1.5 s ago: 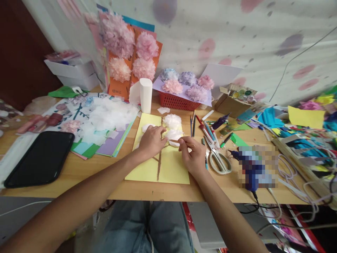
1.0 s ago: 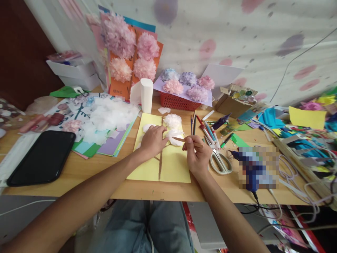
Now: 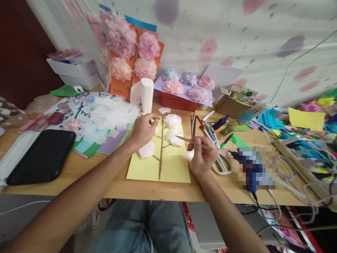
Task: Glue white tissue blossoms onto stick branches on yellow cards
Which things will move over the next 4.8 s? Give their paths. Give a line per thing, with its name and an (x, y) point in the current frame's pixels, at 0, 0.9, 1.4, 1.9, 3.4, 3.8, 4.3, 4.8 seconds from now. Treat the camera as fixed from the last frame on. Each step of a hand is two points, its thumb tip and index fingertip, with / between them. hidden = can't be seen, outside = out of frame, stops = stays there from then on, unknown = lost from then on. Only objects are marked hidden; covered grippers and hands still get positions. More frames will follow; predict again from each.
wooden craft stick: (189, 141) (170, 153) (178, 154) (176, 165) stops
white tissue piece: hidden (149, 128) (160, 134) (169, 137) (172, 141) stops
left hand: (156, 121)/(159, 120) (151, 126)/(149, 126) (165, 135)/(163, 134) (168, 137)/(170, 136) (172, 140)/(171, 138) (174, 137)/(170, 135) (174, 141)/(172, 136) (176, 138)/(174, 141)
right hand: (196, 141)/(190, 145) (174, 163)/(166, 158) (181, 165)/(172, 158) (183, 160)/(177, 154) (177, 142)/(175, 140) (176, 146)/(170, 144) (177, 145)/(173, 143) (174, 141)/(178, 141)

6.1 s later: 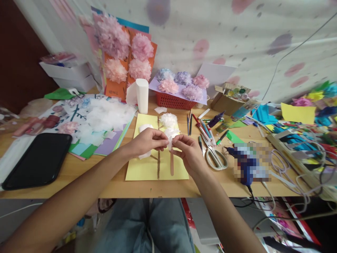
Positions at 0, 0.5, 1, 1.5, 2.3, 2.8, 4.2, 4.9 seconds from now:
wooden craft stick: (172, 162) (172, 162) (172, 162) (172, 162) (172, 162) (172, 162) (200, 143) (194, 153)
left hand: (171, 144)/(168, 147) (170, 142)/(167, 146) (171, 142)/(168, 145) (170, 142)/(168, 143) (171, 143)/(169, 146) (173, 142)/(169, 143) (172, 134)/(167, 138) (167, 143)/(165, 145)
right hand: (172, 141)/(175, 142) (171, 139)/(171, 141) (169, 140)/(170, 141) (171, 141)/(170, 141) (170, 143)/(173, 143) (171, 139)/(175, 140) (190, 136)/(187, 134) (189, 145)/(183, 141)

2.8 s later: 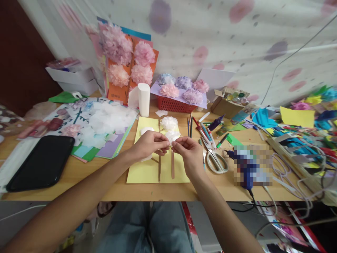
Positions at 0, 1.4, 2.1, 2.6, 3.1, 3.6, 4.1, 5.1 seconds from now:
wooden craft stick: (173, 165) (201, 147) (195, 156) (192, 152) (191, 153) (188, 154) (185, 154) (182, 152)
left hand: (174, 145)/(170, 146) (173, 138)/(168, 141) (168, 146)/(166, 148) (167, 140)/(166, 143) stops
right hand: (172, 142)/(176, 143) (190, 140)/(188, 137) (190, 149)/(184, 144) (187, 148)/(185, 149) (188, 150)/(185, 153) (184, 152)/(182, 154) (182, 153)/(181, 154) (181, 152)/(177, 150)

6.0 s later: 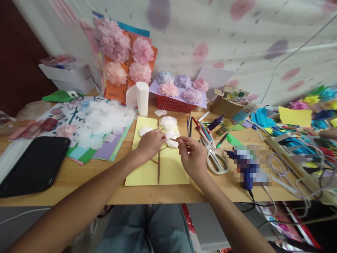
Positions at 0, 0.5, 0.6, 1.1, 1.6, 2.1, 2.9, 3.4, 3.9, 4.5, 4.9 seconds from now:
wooden craft stick: (179, 142) (179, 141) (178, 141) (176, 141) (176, 142) (180, 144) (175, 136) (181, 130) (182, 143) (162, 156) (160, 164)
left hand: (165, 139)/(164, 142) (165, 138)/(164, 141) (165, 138)/(164, 141) (165, 139)/(164, 142) (164, 138)/(164, 142) (156, 132)/(161, 131) (156, 133)/(160, 133) (156, 132)/(160, 132) (153, 124)/(155, 125) (106, 129)/(109, 128) (108, 137)/(109, 139)
right hand: (180, 140)/(175, 143) (179, 138)/(174, 142) (178, 138)/(174, 142) (178, 138)/(173, 142) (177, 140)/(173, 143) (175, 143)/(172, 147) (171, 136)/(171, 143) (180, 127)/(178, 133) (184, 145)/(179, 147) (168, 166)/(160, 163) (169, 165)/(160, 161)

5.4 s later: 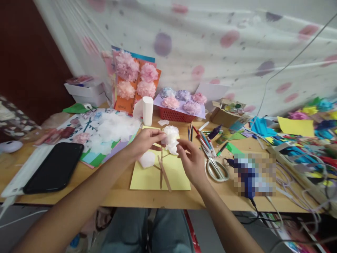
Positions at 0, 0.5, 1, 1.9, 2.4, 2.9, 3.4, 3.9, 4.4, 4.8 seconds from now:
left hand: (168, 136)/(166, 141) (169, 139)/(167, 140) (163, 137)/(163, 140) (164, 138)/(162, 137) (163, 138)/(163, 138) (165, 136)/(164, 139) (165, 143)/(162, 144) (165, 142)/(162, 142) stops
right hand: (177, 148)/(174, 143) (167, 135)/(168, 139) (165, 138)/(163, 137) (167, 142)/(163, 142) (162, 141)/(164, 141) (163, 140)/(165, 145) (162, 142)/(164, 142) (164, 141)/(164, 140) (166, 143)/(165, 142) (164, 140)/(166, 140)

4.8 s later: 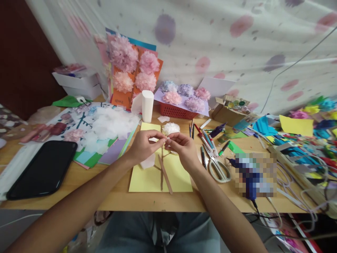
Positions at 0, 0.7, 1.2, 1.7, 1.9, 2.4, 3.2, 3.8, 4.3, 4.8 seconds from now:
wooden craft stick: (165, 174) (165, 174) (165, 174) (165, 174) (165, 174) (165, 174) (163, 168) (203, 151) (192, 147) (186, 147)
white tissue piece: (166, 139) (168, 138) (169, 139) (170, 142) (170, 143) (169, 143) (173, 140) (174, 145) stops
left hand: (166, 139)/(166, 140) (168, 140)/(166, 140) (169, 138)/(166, 140) (170, 144)/(169, 142) (169, 145)/(169, 145) (168, 145)/(168, 146) (169, 141)/(170, 142) (170, 147)/(170, 148) stops
right hand: (167, 140)/(169, 140) (167, 141)/(169, 138) (167, 140)/(168, 141) (172, 144)/(170, 146) (172, 145)/(170, 147) (174, 144)/(172, 145) (167, 187)/(166, 186) (206, 153)/(201, 152) (195, 146)/(192, 149) (187, 148)/(185, 150)

